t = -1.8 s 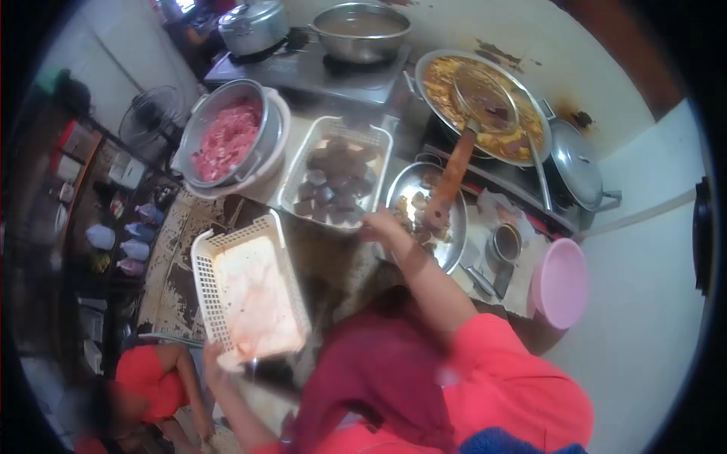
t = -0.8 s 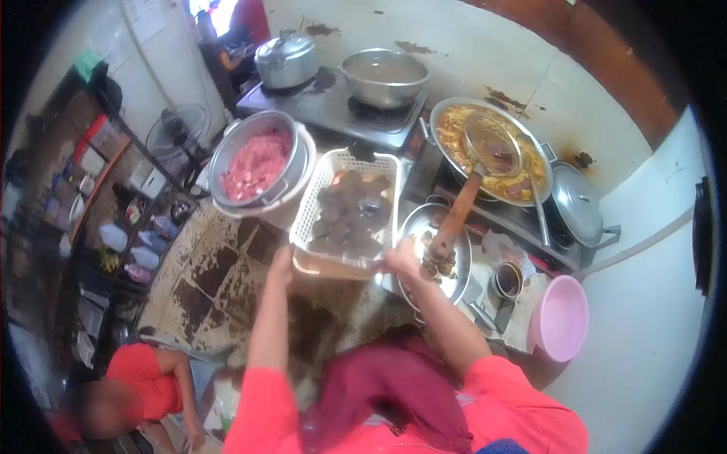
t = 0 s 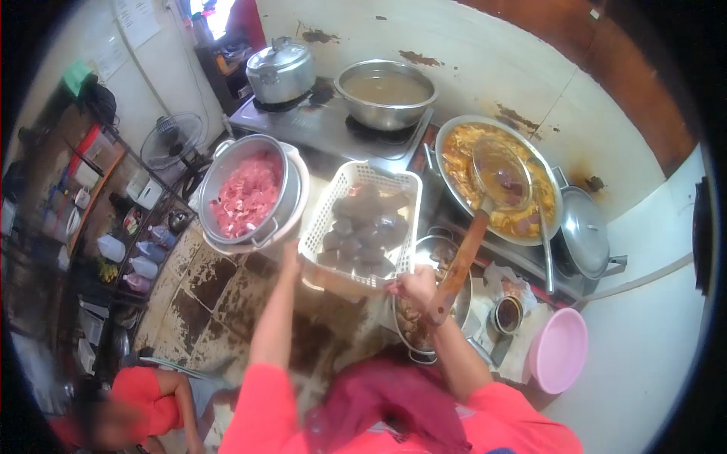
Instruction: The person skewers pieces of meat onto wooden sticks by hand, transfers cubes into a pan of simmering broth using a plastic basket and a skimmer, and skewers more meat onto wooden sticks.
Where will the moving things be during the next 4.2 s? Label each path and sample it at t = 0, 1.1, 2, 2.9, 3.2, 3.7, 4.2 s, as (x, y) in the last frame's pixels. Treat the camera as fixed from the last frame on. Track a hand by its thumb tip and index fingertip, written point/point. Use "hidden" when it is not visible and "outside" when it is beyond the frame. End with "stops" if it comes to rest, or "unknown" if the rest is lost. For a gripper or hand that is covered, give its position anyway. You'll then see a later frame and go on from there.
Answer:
empty white plastic basket: (346, 252) (326, 258) (339, 248) (318, 241) (305, 222) hidden hidden
white basket of dark cubes: (363, 225) (347, 238) (373, 220) (363, 234) (360, 250) (342, 240) (347, 234)
left hand: (302, 241)/(308, 240) (290, 242)/(296, 240) (318, 236)/(314, 230) (300, 246)/(303, 243) (288, 258)/(289, 253) (292, 276)/(289, 264) (264, 272)/(264, 266)
right hand: (402, 277)/(395, 273) (384, 281)/(379, 288) (408, 270)/(409, 264) (406, 269)/(403, 263) (402, 296)/(405, 281) (369, 280)/(370, 272) (413, 325)/(414, 333)

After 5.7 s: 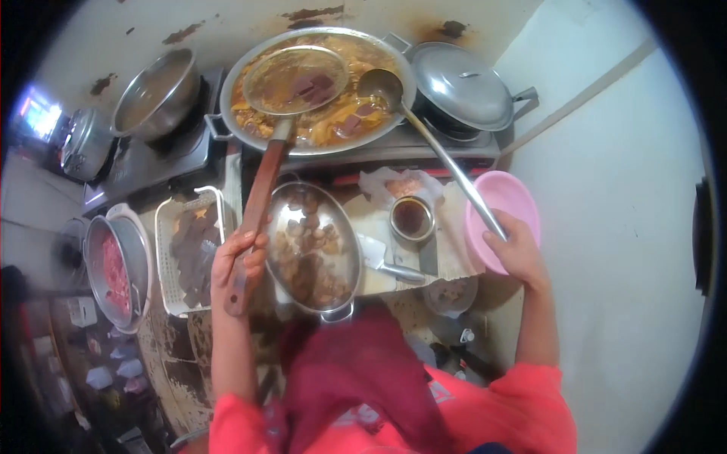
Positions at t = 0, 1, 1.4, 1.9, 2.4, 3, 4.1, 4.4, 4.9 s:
wire skimmer with wooden handle: (278, 138) (272, 137) (279, 136) (277, 133) (272, 126) (272, 126) (304, 136) (307, 136) (311, 161)
long metal ladle: (434, 145) (419, 151) (410, 100) (411, 122) (405, 161) (398, 160) (407, 80) (392, 81) (396, 127)
left hand: (249, 234)/(267, 219) (233, 223)/(254, 210) (244, 222)/(261, 211) (243, 218)/(257, 206) (239, 204)/(252, 194) (239, 205)/(253, 197) (295, 221)/(305, 208) (315, 224)/(318, 210) (239, 303)/(242, 291)
right hand: (490, 237)/(488, 217) (524, 208)/(514, 211) (496, 151)/(503, 162) (495, 221)/(487, 186) (481, 243)/(473, 214) (484, 235)/(473, 206) (460, 170)/(461, 135) (428, 151)/(432, 125) (408, 169)/(423, 148)

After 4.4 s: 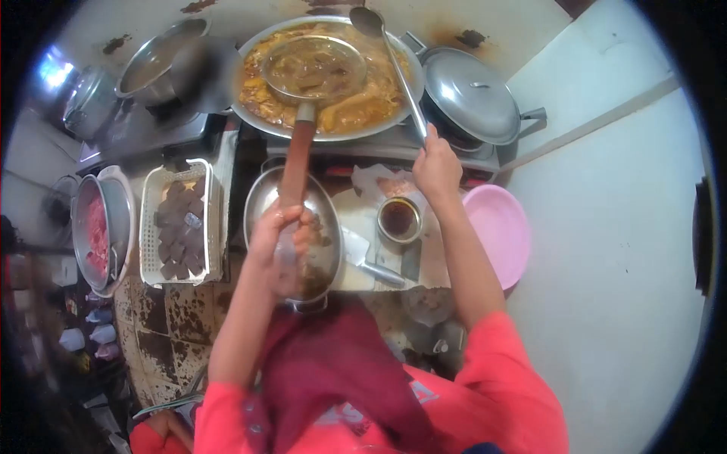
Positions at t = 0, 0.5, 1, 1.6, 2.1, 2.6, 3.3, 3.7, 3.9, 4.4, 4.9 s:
wire skimmer with wooden handle: (304, 120) (305, 146) hidden hidden hidden hidden hidden hidden hidden hidden hidden
long metal ladle: (400, 77) (389, 126) hidden hidden hidden hidden hidden hidden hidden hidden hidden
left hand: (296, 209)/(302, 195) (211, 279)/(216, 268) (217, 449)/(213, 444) outside outside outside outside outside stops
right hand: (425, 153)/(433, 127) (401, 166)/(420, 147) (177, 403)/(168, 400) outside outside outside outside outside stops

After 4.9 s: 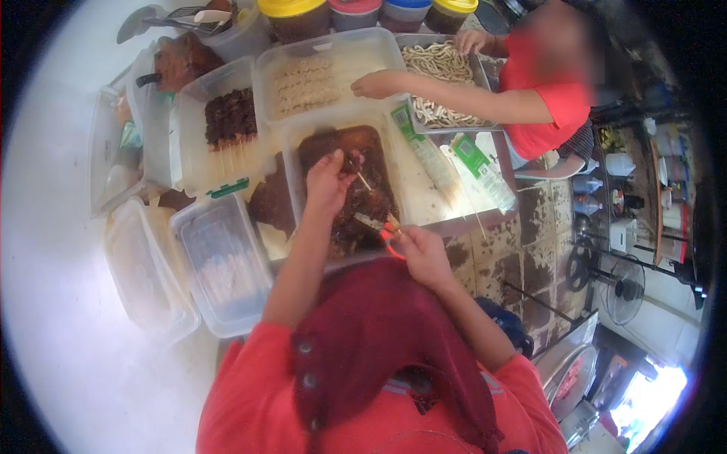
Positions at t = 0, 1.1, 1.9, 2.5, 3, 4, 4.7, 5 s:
wooden skewer with marinated meat: (378, 202) (377, 210) (380, 203) (372, 212) (374, 217) (373, 213) (375, 212) (397, 197)
left hand: (339, 153)/(346, 152) (337, 153)/(346, 154) (341, 154)/(348, 151) (328, 167)/(339, 168) (333, 167)/(340, 168) (335, 163)/(344, 165) (344, 184)/(349, 188) (364, 176)/(356, 165)
right hand: (401, 235)/(398, 230) (409, 240)/(403, 239) (409, 241)/(404, 237) (406, 246)/(400, 242) (403, 248)/(399, 243) (403, 247)/(397, 244) (396, 234)/(393, 235) (419, 230)/(412, 232)

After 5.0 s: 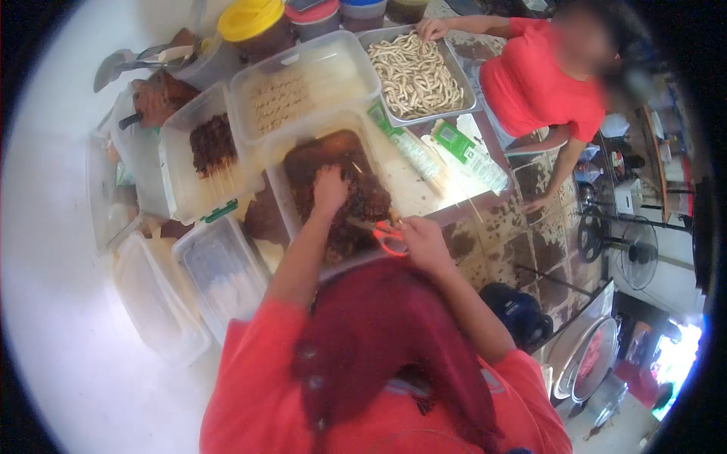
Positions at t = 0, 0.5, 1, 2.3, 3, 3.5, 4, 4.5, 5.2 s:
wooden skewer with marinated meat: (376, 195) (381, 198) (364, 205) (356, 225) (369, 201) (349, 196) (359, 211) (354, 198) (344, 194)
left hand: (347, 180)/(338, 170) (335, 195)/(325, 185) (320, 167)/(319, 164) (332, 185)/(339, 181) (336, 160)/(347, 156) (325, 153)/(340, 154) (325, 163)/(335, 167) (318, 156)/(332, 152) (314, 158)/(325, 154)
right hand: (403, 225)/(397, 227) (408, 229)/(405, 233) (401, 236)/(399, 237) (407, 248)/(403, 245) (412, 236)/(408, 234) (390, 230)/(386, 228) (399, 241)/(395, 241) (400, 237)/(393, 234) (389, 235)/(382, 233)

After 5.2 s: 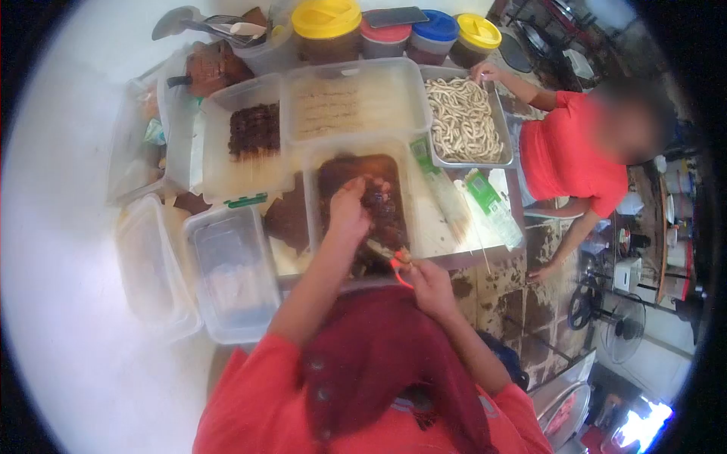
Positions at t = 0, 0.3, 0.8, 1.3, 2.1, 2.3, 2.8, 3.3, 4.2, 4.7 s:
wooden skewer with marinated meat: (385, 221) (388, 219) (397, 225) (393, 202) (258, 118) (265, 121) (269, 131) stops
bare wooden skewer: (485, 257) (485, 257) (485, 257) (485, 257) hidden hidden hidden (499, 250) (515, 269) (460, 249)
left hand: (360, 177)/(372, 176) (363, 178)/(375, 177) (381, 181)/(391, 179) (388, 210)/(391, 206) (353, 230)/(352, 224) (357, 235)/(355, 228) (354, 249)/(352, 236) (358, 249)/(351, 240) (346, 263)/(344, 260) (355, 264)/(351, 260)
right hand: (413, 269)/(406, 264) (416, 265)/(407, 262) (414, 262)/(411, 260) (405, 245)/(400, 246) (264, 146)/(271, 148) (267, 152)/(273, 150) (422, 210)/(433, 197) (487, 253)/(490, 250) (541, 287)/(537, 286) (452, 251)/(461, 237)

